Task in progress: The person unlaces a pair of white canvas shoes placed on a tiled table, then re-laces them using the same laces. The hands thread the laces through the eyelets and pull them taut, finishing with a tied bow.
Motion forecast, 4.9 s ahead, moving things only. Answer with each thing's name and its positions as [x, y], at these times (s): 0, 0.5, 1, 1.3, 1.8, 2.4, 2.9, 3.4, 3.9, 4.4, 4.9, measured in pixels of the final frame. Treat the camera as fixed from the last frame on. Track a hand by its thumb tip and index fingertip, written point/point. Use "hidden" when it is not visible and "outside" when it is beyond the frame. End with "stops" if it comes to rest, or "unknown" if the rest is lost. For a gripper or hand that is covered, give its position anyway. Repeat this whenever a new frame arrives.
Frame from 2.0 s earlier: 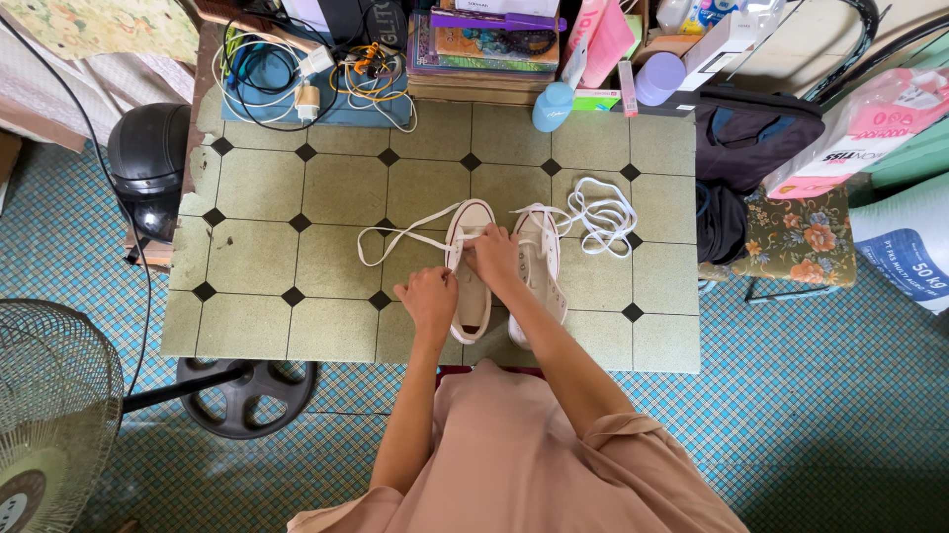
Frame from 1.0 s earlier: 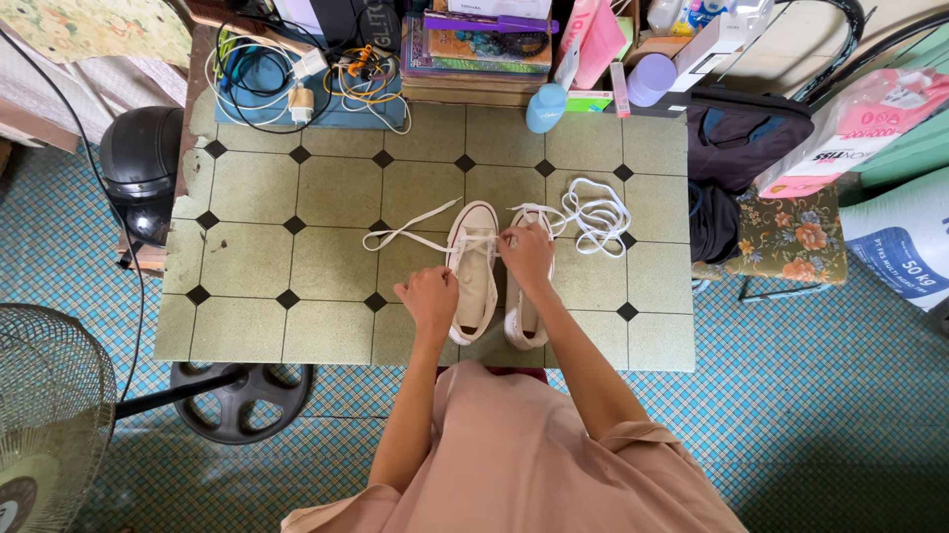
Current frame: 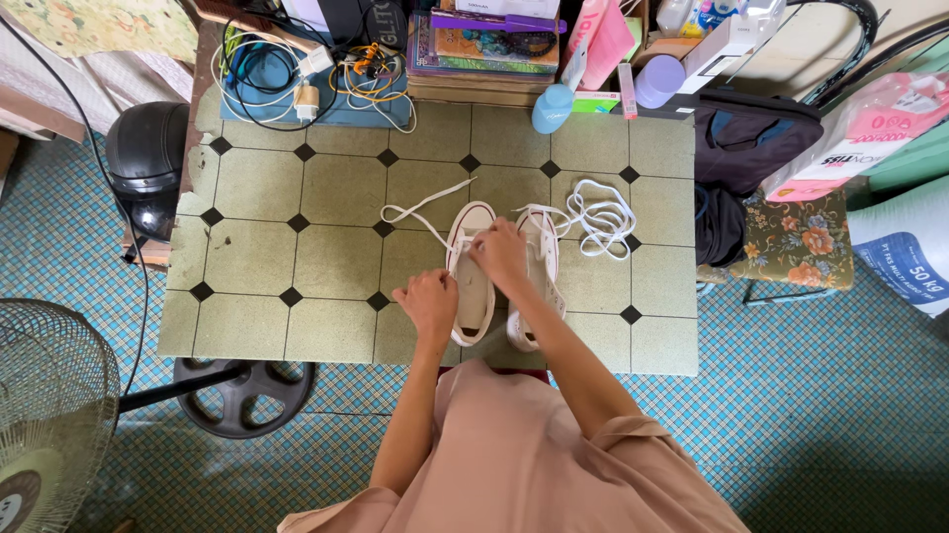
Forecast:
white shoelace: [430, 227] [493, 237] [467, 238] [458, 238] [493, 236] [494, 240] [469, 235] [496, 229] [517, 210] [508, 213] [506, 213]
left hand: [445, 278]/[446, 278] [445, 278]/[445, 279] [445, 278]/[445, 278] [444, 277]/[445, 276] [445, 277]/[446, 277] [445, 278]/[447, 278] [445, 277]/[446, 276] [444, 278]/[446, 278] [445, 277]/[447, 279] [446, 277]/[446, 277] [460, 262]/[459, 253]
right hand: [472, 252]/[477, 249] [540, 231]/[544, 226] [478, 247]/[480, 238] [464, 256]/[461, 248] [521, 230]/[524, 226] [532, 246]/[538, 231] [471, 253]/[470, 246] [512, 227]/[512, 225] [582, 217]/[585, 216] [494, 242]/[507, 243] [488, 266]/[494, 267]

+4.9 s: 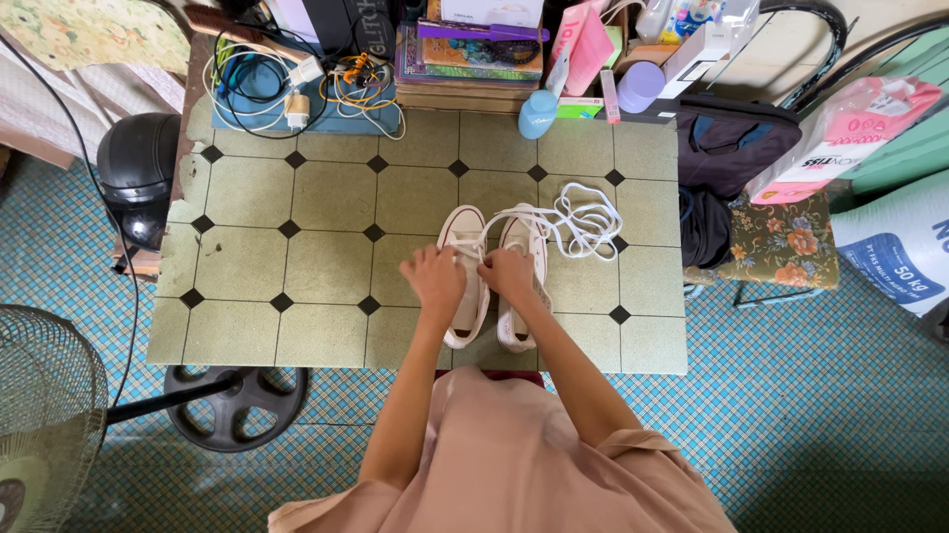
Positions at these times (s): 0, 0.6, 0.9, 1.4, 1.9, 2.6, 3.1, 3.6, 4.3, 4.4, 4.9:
white shoelace: [498, 216] [499, 216] [494, 219] [495, 217] [495, 216] [473, 238] [489, 220] [476, 241] stops
left hand: [454, 265]/[452, 256] [472, 248]/[468, 247] [442, 245]/[439, 240] [453, 237]/[445, 223] [470, 244]/[468, 245] [401, 246]/[396, 245] [470, 252]/[466, 246] [428, 224]/[425, 226] [430, 253]/[425, 245] [458, 252]/[456, 251] [458, 241]/[456, 242]

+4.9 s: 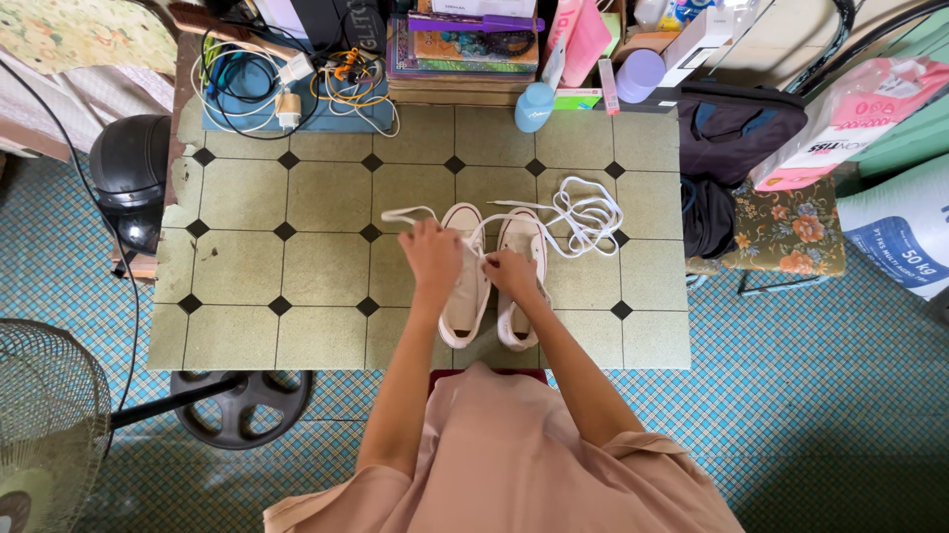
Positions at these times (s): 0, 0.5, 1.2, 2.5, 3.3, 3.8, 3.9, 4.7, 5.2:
white shoelace: [472, 237] [454, 239] [458, 238] [450, 228] [412, 207] [441, 227] [433, 229] [410, 214] [449, 206]
left hand: [455, 240]/[454, 241] [391, 227]/[389, 225] [449, 232]/[449, 232] [443, 232]/[433, 227] [481, 215]/[475, 216] [404, 212]/[400, 212] [405, 224]/[403, 222] [482, 222]/[476, 214] [430, 182]/[426, 182]

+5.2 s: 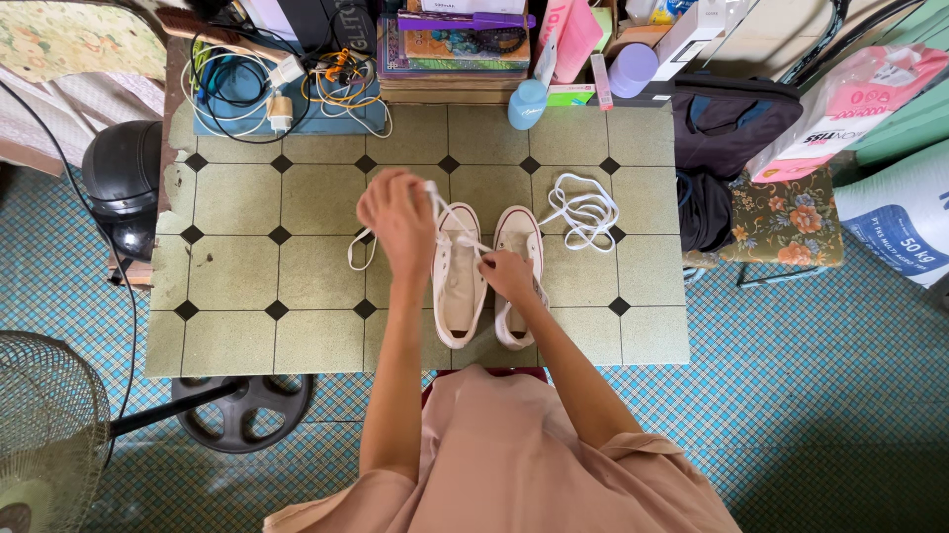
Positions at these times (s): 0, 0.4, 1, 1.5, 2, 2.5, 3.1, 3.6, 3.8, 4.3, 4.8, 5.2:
white shoelace: [440, 207] [385, 237] [392, 235] [440, 183] [409, 217] [391, 225] [392, 228] [419, 218] [418, 206] [402, 208] [405, 207] [422, 205]
left hand: [421, 184]/[417, 184] [446, 236]/[442, 235] [480, 234]/[478, 235] [443, 180]/[441, 177] [400, 196]/[393, 200] [422, 249]/[422, 251] [442, 247]/[438, 241] [422, 219]/[417, 217] [406, 197]/[400, 194] [424, 238]/[407, 221] [432, 240]/[428, 240] [404, 200]/[401, 201]

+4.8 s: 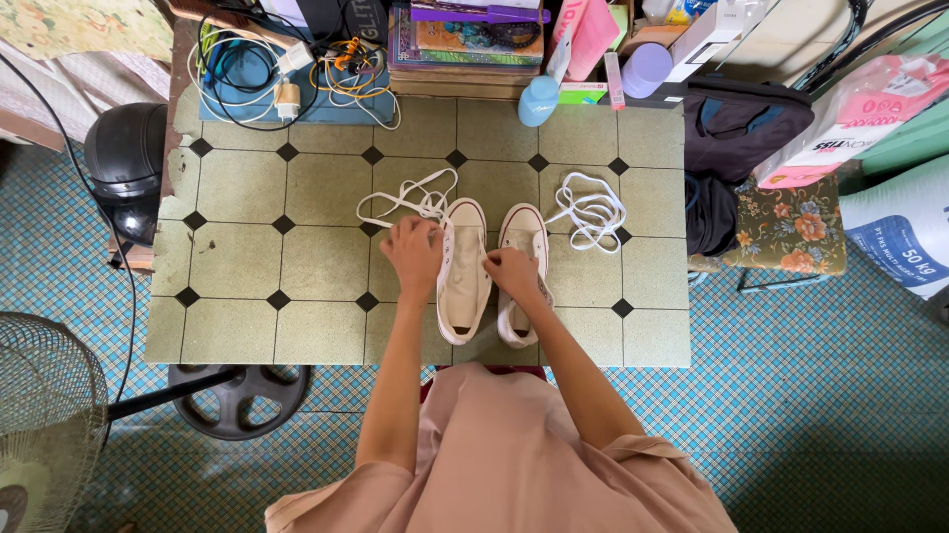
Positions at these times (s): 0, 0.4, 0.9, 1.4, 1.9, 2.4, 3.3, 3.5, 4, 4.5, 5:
white shoelace: [414, 200] [431, 198] [423, 191] [410, 198] [412, 200] [427, 185] [435, 194] stops
left hand: [439, 233]/[436, 233] [415, 193]/[412, 194] [390, 177]/[379, 169] [444, 233]/[441, 228] [442, 237]/[439, 234] [418, 181]/[414, 181] [452, 204]/[449, 197] [470, 221]/[468, 211] [509, 250]/[509, 238] [525, 255]/[528, 243] [546, 238]/[546, 230]
right hand: [486, 263]/[489, 263] [486, 262]/[487, 262] [486, 262]/[488, 262] [486, 262]/[488, 259] [485, 262]/[488, 261] [487, 262]/[488, 261] [497, 248]/[499, 247] [544, 229]/[544, 224] [585, 252]/[585, 242] [571, 249]/[574, 244] [547, 240]/[547, 235]

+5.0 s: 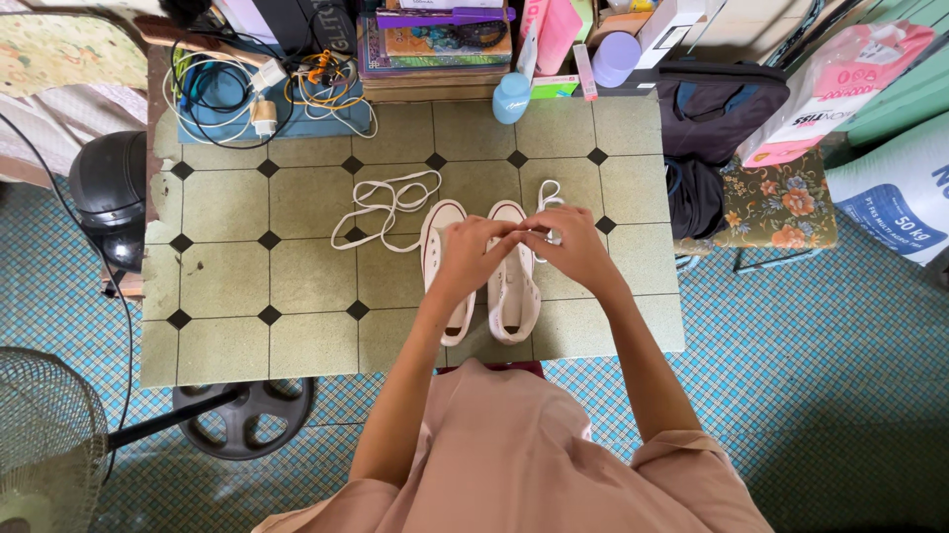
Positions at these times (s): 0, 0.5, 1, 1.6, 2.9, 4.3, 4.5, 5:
white shoelace: [550, 207] [482, 220] [460, 226] [437, 240] [401, 233] [373, 223] stops
left hand: [521, 236]/[521, 228] [440, 211]/[447, 212] [392, 228]/[393, 212] [370, 234]/[376, 198] [250, 209]/[257, 201] [188, 196]/[195, 194] [205, 183]/[197, 198] [192, 204]/[192, 195]
right hand: [522, 238]/[523, 232] [517, 228]/[515, 227] [521, 218]/[515, 214] [463, 257]/[465, 253] [548, 241]/[550, 251] [569, 234]/[576, 253] [566, 234]/[574, 254] [580, 238]/[586, 255]

